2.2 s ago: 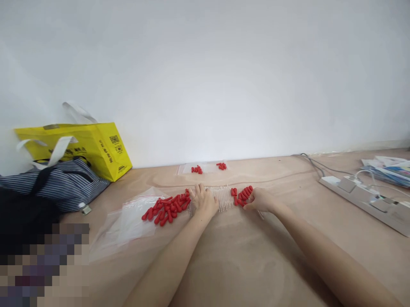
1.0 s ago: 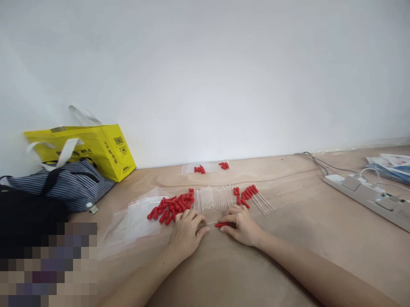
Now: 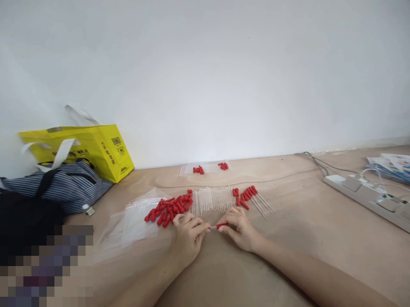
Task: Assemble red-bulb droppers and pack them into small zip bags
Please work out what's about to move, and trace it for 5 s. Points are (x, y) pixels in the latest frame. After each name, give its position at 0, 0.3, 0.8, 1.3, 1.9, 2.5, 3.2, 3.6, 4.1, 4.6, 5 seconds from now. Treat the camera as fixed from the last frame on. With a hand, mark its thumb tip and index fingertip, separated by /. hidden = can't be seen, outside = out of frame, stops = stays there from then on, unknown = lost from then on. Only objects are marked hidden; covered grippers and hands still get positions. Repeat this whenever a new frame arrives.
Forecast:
red rubber bulb: (222, 226) (223, 227) (219, 229) (223, 223) (223, 223) (224, 215) (252, 189) hidden hidden hidden hidden
clear glass dropper tube: (210, 228) (211, 230) (210, 231) (210, 226) (210, 226) (214, 224) (261, 205) hidden hidden hidden hidden
red rubber bulb: (245, 205) (245, 205) (245, 205) (245, 205) (245, 205) (245, 205) (245, 205) (242, 203) (242, 199) (239, 198) (237, 197)
left hand: (207, 227)/(212, 231) (207, 229)/(211, 234) (208, 230)/(211, 236) (208, 225)/(209, 229) (209, 225)/(210, 229) (211, 224)/(213, 227) (212, 226)/(214, 230) (201, 217)/(201, 219) (211, 200)/(206, 197) (212, 197)/(208, 195) (205, 201)/(204, 205)
right hand: (219, 227)/(218, 230) (217, 231)/(219, 233) (216, 232)/(216, 233) (218, 228)/(219, 227) (217, 225)/(217, 225) (219, 220)/(219, 212) (250, 190)/(255, 189) (242, 204)/(247, 201) (244, 201)/(243, 198) (241, 203)/(238, 198) (238, 201)/(232, 197)

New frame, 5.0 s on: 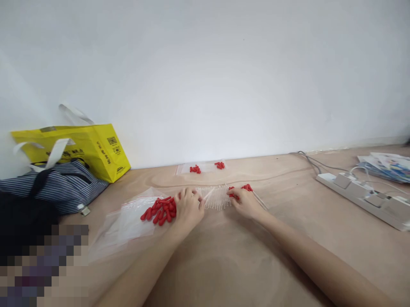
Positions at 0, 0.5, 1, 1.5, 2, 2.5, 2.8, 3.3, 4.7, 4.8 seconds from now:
red rubber bulb: (232, 195) (221, 220) (219, 218) (219, 220) (219, 225) (217, 226) (216, 225) (219, 221) (247, 186) (247, 185)
clear glass dropper tube: (206, 198) (202, 224) (205, 222) (208, 221) (209, 226) (209, 227) (208, 227) (209, 223) (253, 203) (253, 202)
left hand: (202, 200)/(201, 204) (195, 228)/(196, 228) (202, 223)/(201, 226) (204, 223)/(206, 226) (205, 225)/(208, 230) (207, 226)/(209, 232) (207, 225)/(211, 230) (205, 223)/(207, 227) (209, 224)/(211, 228) (209, 225)/(211, 228)
right hand: (234, 200)/(228, 196) (226, 225)/(224, 222) (220, 220)/(219, 221) (218, 222)/(216, 222) (215, 226)/(215, 228) (214, 228)/(213, 229) (213, 227)/(212, 229) (218, 223)/(217, 224) (245, 188)/(250, 185) (245, 188)/(248, 185)

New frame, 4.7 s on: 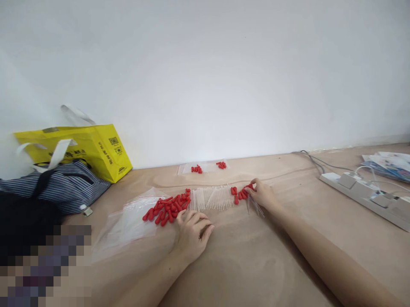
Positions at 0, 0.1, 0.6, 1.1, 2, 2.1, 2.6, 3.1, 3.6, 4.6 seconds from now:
red rubber bulb: (241, 195) (241, 195) (241, 195) (243, 197) (225, 210) (223, 221) (223, 218) (219, 222) (219, 220) (220, 225)
clear glass dropper tube: hidden hidden hidden (211, 195) (202, 225) (201, 230) (205, 228) (207, 225) (207, 224) (208, 227)
left hand: (211, 225)/(213, 228) (211, 225)/(213, 228) (209, 224)/(211, 229) (212, 200)/(208, 198) (193, 226)/(193, 229) (190, 231)/(190, 234) (202, 227)/(201, 229) (202, 225)/(206, 227) (203, 224)/(206, 229) (204, 226)/(208, 231)
right hand: (247, 188)/(251, 185) (247, 187)/(249, 184) (241, 193)/(246, 195) (249, 199)/(245, 200) (232, 213)/(230, 213) (231, 224)/(227, 222) (222, 219)/(221, 221) (218, 225)/(214, 226) (219, 224)/(216, 225) (216, 228)/(216, 229)

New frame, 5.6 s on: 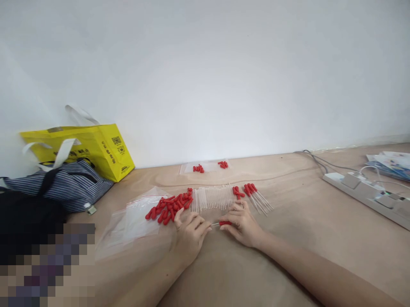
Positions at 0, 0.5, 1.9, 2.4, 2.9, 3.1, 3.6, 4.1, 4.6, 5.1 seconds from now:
red rubber bulb: (225, 223) (223, 227) (242, 184) (244, 188) hidden hidden hidden (241, 188) stops
clear glass dropper tube: (213, 225) (213, 229) hidden hidden hidden hidden hidden (252, 202) stops
red rubber bulb: (241, 194) (241, 194) (241, 194) (241, 194) (242, 192) (243, 192) (235, 195) (224, 219) (221, 220) (222, 222)
clear glass dropper tube: hidden hidden hidden hidden hidden hidden (212, 201) (208, 220) (209, 220) (211, 223)
left hand: (209, 224)/(211, 227) (209, 228)/(211, 234) (212, 224)/(215, 226) (201, 211)/(201, 213) (208, 195)/(202, 192) (206, 195)/(203, 192) (208, 202)/(208, 204) (201, 221)/(206, 223) (202, 222)/(208, 223) (200, 225)/(210, 225)
right hand: (221, 227)/(217, 224) (219, 230)/(217, 230) (244, 189)/(244, 190) (240, 192)/(242, 194) (240, 192)/(242, 195) (240, 191)/(243, 194) (233, 198)/(233, 196) (223, 222)/(223, 222) (218, 225)/(217, 223) (218, 225)/(218, 227)

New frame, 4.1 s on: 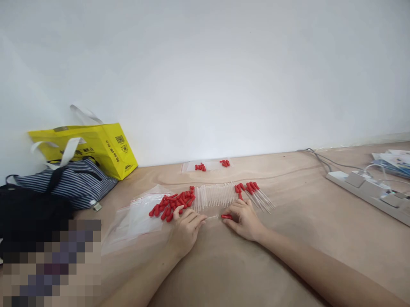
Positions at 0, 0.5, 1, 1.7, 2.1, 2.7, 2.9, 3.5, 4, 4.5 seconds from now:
red rubber bulb: (226, 217) (223, 218) (224, 220) (222, 221) (222, 221) (220, 202) (226, 194) (242, 186) stops
clear glass dropper tube: (210, 217) (211, 218) (213, 221) (212, 222) (212, 222) (213, 215) (218, 209) hidden hidden hidden
left hand: (203, 218)/(208, 220) (204, 219)/(210, 220) (202, 222)/(212, 222) (201, 225)/(212, 223) (203, 225)/(213, 224) (210, 219)/(213, 215) (216, 219)/(214, 213) (215, 222)/(216, 223) (207, 195)/(203, 195) (205, 193)/(204, 192)
right hand: (225, 220)/(225, 220) (220, 222)/(219, 221) (220, 223)/(220, 224) (218, 224)/(218, 226) (217, 224)/(218, 226) (214, 216)/(217, 216) (218, 202)/(219, 208) (241, 188)/(246, 191) (240, 194)/(244, 199) (240, 192)/(241, 199)

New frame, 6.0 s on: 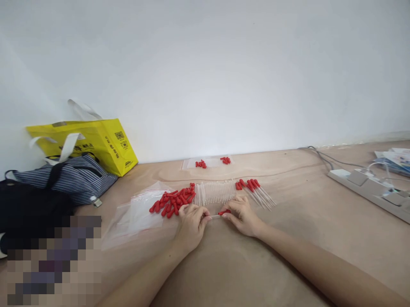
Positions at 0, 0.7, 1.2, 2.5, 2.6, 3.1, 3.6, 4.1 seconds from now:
red rubber bulb: (224, 212) (225, 217) (222, 222) (224, 215) (223, 213) (227, 192) (247, 179) hidden
clear glass dropper tube: (211, 217) (213, 219) (215, 222) (215, 217) (214, 217) (218, 208) (256, 195) hidden
left hand: (209, 216)/(208, 219) (212, 218)/(213, 223) (212, 221)/(213, 227) (214, 217)/(216, 221) (212, 216)/(215, 218) (213, 216)/(218, 216) (214, 219)/(216, 220) (213, 218)/(216, 221)
right hand: (224, 215)/(222, 216) (220, 219)/(219, 221) (220, 224)/(219, 224) (220, 218)/(218, 216) (221, 218)/(219, 210) (224, 197)/(223, 198) (247, 181)/(250, 180) (239, 189)/(238, 186)

